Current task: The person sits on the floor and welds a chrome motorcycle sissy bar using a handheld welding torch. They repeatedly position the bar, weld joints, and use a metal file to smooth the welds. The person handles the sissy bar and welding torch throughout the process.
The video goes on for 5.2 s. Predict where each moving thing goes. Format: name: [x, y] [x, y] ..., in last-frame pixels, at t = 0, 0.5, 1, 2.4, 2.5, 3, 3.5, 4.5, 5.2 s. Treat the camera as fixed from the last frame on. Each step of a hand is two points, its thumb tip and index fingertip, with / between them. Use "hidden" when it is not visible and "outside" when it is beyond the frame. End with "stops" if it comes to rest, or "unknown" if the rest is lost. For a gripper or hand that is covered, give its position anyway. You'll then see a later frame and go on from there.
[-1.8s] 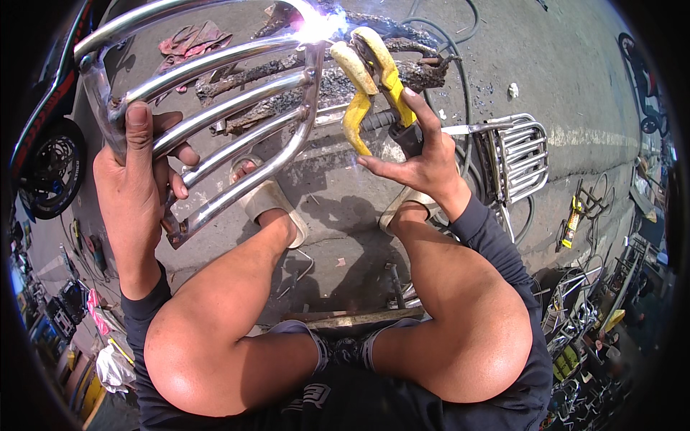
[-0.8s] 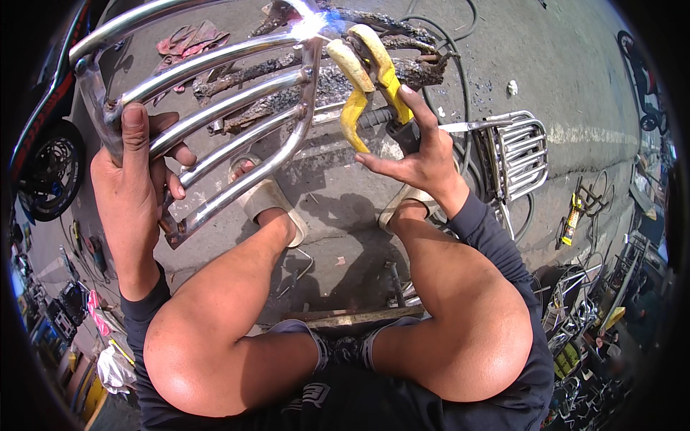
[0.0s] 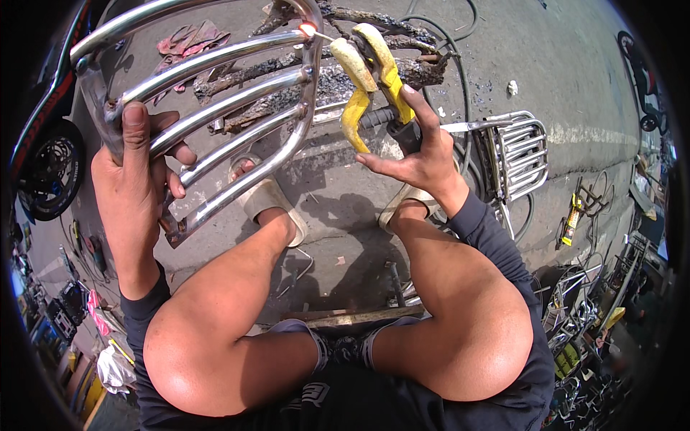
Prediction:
chrome tubular sissy bar rack: [203, 109] [203, 109] [204, 109] [263, 71] [266, 70] [278, 79] [279, 77] [267, 78] [264, 77]
yellow welding electrode holder: [375, 92] [371, 92] [432, 89] [399, 110] [395, 109] [395, 105] [392, 104] [388, 102] [396, 103]
left hand: [141, 95]/[175, 123] [139, 95]/[174, 123] [142, 92]/[174, 119] [229, 143]/[197, 86] [232, 148]/[195, 86] [241, 158]/[203, 86] [240, 153]/[208, 86] [238, 144]/[210, 79] [235, 143]/[200, 75]
right hand: [365, 164]/[407, 89] [362, 164]/[401, 89] [387, 163]/[454, 81] [384, 182]/[431, 112] [382, 181]/[428, 112] [379, 178]/[422, 108] stops

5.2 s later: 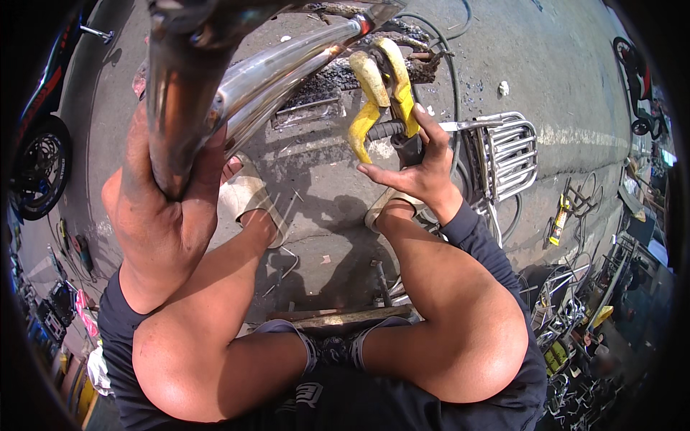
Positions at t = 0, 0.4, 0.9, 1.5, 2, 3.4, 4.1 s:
chrome tubular sissy bar rack: [246, 73] [232, 85] [232, 86] [212, 90] [225, 93] stops
yellow welding electrode holder: [385, 101] [375, 98] [370, 99] [382, 107] [382, 102] [382, 101] [375, 99]
left hand: [215, 144]/[178, 72] [204, 140]/[165, 82] [203, 138]/[167, 84] [152, 127]/[143, 94] [154, 125]/[158, 95] [143, 122]/[151, 95] [142, 126]/[149, 103]

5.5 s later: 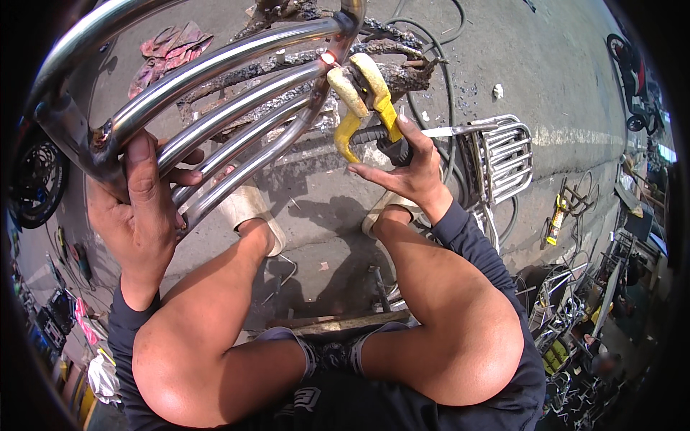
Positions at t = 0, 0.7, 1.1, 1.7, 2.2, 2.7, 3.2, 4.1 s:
chrome tubular sissy bar rack: [213, 108] [215, 111] [217, 112] [202, 106] [214, 105] [218, 107] [245, 103] [261, 86]
yellow welding electrode holder: [367, 110] [364, 109] [368, 112] [415, 106] [375, 100] [373, 99] [512, 89] [508, 130]
left hand: [142, 155]/[144, 126] [135, 149]/[146, 126] [143, 148]/[147, 129] [136, 126]/[149, 121] [147, 115]/[159, 108] [148, 112]/[166, 107] [175, 105]/[194, 109] [192, 28]/[181, 22]
right hand: [357, 172]/[401, 118] [356, 172]/[396, 117] [357, 174]/[402, 116] [387, 186]/[429, 99] [359, 179]/[392, 96] [359, 176]/[396, 95] [497, 143]/[498, 77] [507, 150]/[495, 122]

